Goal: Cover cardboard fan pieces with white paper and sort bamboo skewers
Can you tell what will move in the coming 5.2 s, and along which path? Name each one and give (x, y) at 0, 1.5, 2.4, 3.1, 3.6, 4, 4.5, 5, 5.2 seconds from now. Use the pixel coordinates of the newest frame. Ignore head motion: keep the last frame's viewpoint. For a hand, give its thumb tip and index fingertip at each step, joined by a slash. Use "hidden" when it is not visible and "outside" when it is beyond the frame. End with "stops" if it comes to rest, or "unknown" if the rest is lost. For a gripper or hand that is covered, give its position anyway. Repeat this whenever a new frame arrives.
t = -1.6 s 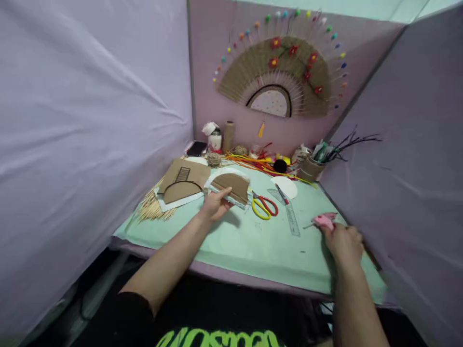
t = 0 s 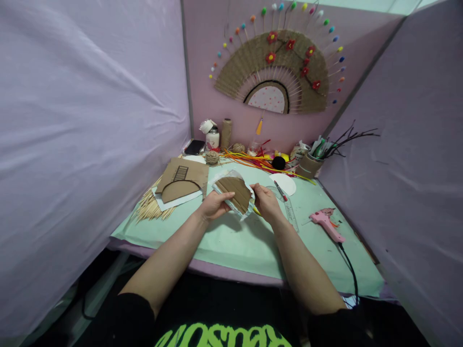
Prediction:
cardboard semicircle with white paper edging: (234, 193) (242, 202) (240, 199) (243, 209) (241, 210) (240, 207) (239, 203) (242, 194) (242, 197)
left hand: (236, 193)/(239, 184) (242, 204)/(245, 195) (241, 198)/(242, 188) (245, 211)/(249, 201) (244, 208)/(246, 197) (243, 204)/(244, 190) (242, 200)/(240, 191) (243, 204)/(243, 193) (243, 205)/(244, 195)
right hand: (255, 182)/(246, 190) (251, 190)/(251, 196) (258, 184)/(250, 193) (251, 191)/(253, 201) (247, 195)/(247, 200) (248, 192)/(247, 198) (248, 192)/(246, 194) (250, 192)/(255, 193) (251, 192)/(254, 194)

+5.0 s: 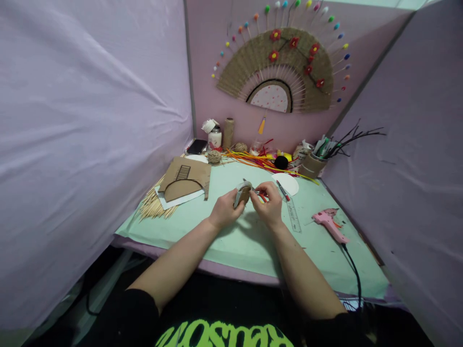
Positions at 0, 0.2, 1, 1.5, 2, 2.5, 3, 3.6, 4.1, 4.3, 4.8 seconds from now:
pink hot glue gun: (328, 224) (328, 224) (328, 224) (327, 221) (330, 199) (252, 212) stops
left hand: (245, 204)/(245, 192) (245, 204)/(246, 194) (242, 201)/(244, 188) (239, 193)/(235, 183) (238, 191)/(234, 182) (240, 195)/(237, 189) (242, 197)/(239, 192) stops
right hand: (252, 191)/(257, 192) (253, 191)/(256, 194) (261, 189)/(262, 193) (323, 225)/(333, 224) (327, 208)/(317, 203) (249, 227)/(248, 219) (248, 223)/(248, 218) (249, 223)/(249, 219) (249, 224)/(249, 221) stops

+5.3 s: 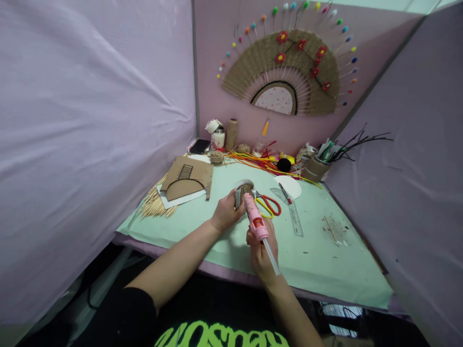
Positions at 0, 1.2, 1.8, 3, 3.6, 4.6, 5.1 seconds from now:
cardboard semicircle with white paper edging: (245, 192) (245, 193) (242, 196) (253, 208) (249, 207) (247, 212) (251, 219)
pink hot glue gun: (255, 218) (253, 222) (305, 206) (338, 227) stops
left hand: (246, 201)/(244, 193) (244, 203)/(241, 194) (244, 197)/(240, 188) (257, 213)/(252, 212) (254, 207)/(250, 205) (248, 209)/(240, 210) (253, 218)/(253, 216)
right hand: (251, 231)/(248, 227) (249, 234)/(246, 233) (297, 218)/(294, 217) (252, 193)/(254, 196) (259, 181)/(255, 195) (251, 187)/(252, 191) (266, 177)/(260, 191)

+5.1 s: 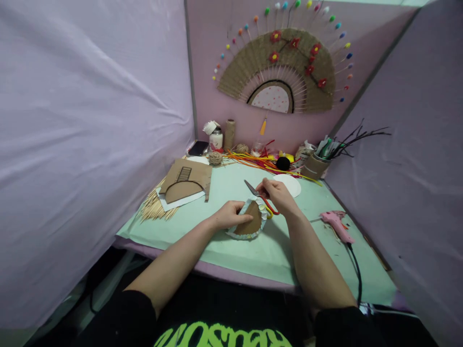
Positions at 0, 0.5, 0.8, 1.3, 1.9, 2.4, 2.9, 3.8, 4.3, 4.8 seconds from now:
cardboard semicircle with white paper edging: (250, 219) (247, 215) (246, 213) (245, 206) (243, 202) (245, 209) (243, 209) (242, 208) (244, 205) (239, 199)
left hand: (252, 218)/(251, 216) (250, 213)/(249, 211) (249, 212)/(248, 211) (248, 204)/(245, 203) (246, 198)/(243, 194) (239, 189)/(237, 197) (241, 191)/(239, 191) (242, 192)/(237, 193) (236, 185)/(237, 191) (234, 185)/(232, 189)
right hand: (263, 177)/(257, 190) (247, 193)/(248, 197) (248, 192)/(250, 198) (247, 188)/(254, 198) (249, 187)/(253, 195) (245, 191)/(251, 200) (242, 193)/(247, 202) (240, 193)/(245, 201) (245, 188)/(250, 198) (252, 182)/(248, 197)

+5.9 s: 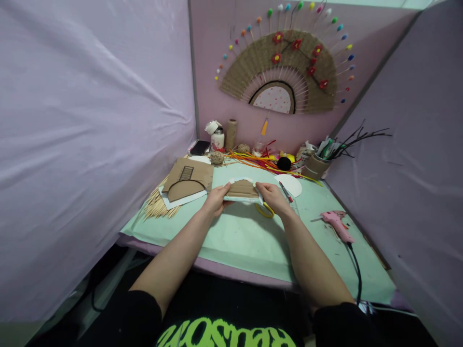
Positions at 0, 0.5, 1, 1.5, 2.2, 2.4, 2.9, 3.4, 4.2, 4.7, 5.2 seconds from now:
cardboard semicircle with white paper edging: (242, 191) (239, 202) (229, 194) (224, 190) (223, 196) stops
scissors with red and yellow handles: (263, 202) (263, 202) (261, 198) (265, 180) (265, 189) (265, 189) (268, 193) (271, 190) (268, 194) stops
left hand: (232, 181)/(233, 187) (229, 178)/(241, 193) (230, 184)/(229, 181) (224, 183)/(229, 176) (226, 189)/(233, 181) (227, 190)/(235, 183) (228, 191)/(236, 184) (228, 192)/(236, 185) (225, 194)/(237, 188) stops
right hand: (256, 181)/(259, 195) (251, 193)/(253, 201) (263, 204)/(268, 204) (258, 188)/(268, 184) (262, 200)/(268, 190) (263, 201)/(269, 191) (266, 201)/(277, 195) (267, 200)/(275, 191) (265, 205)/(272, 195) stops

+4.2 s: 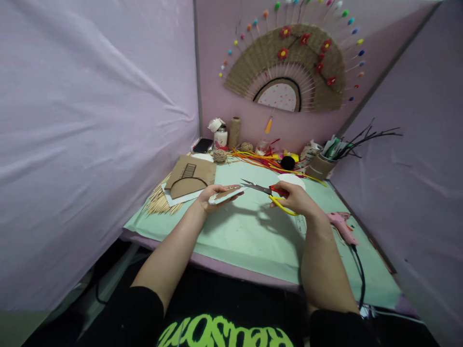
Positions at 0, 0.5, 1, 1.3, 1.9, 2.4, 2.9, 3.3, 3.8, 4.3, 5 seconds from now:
cardboard semicircle with white paper edging: (226, 196) (225, 195) (226, 195) (226, 196) (228, 181) (231, 180) (233, 177) (239, 182) (244, 190) (247, 189) (256, 187)
scissors with red and yellow handles: (271, 193) (270, 193) (271, 194) (271, 194) (275, 181) (260, 185) (263, 183) (260, 192) (262, 200) stops
left hand: (227, 192)/(240, 186) (226, 192)/(240, 186) (226, 193)/(240, 189) (226, 192)/(240, 189) (221, 180)/(224, 169) (223, 177)/(225, 167) (241, 192)/(239, 185) (242, 194)/(238, 188) (239, 188)/(235, 191) (243, 195)/(240, 189) (223, 189)/(222, 185)
right hand: (268, 204)/(275, 194) (268, 204)/(275, 194) (269, 206)/(274, 195) (269, 205)/(276, 196) (268, 187)/(280, 185) (245, 190)/(255, 189) (252, 188)/(261, 188) (262, 194)/(261, 193) (253, 192)/(252, 191) (257, 185)/(255, 189) (264, 184)/(268, 182)

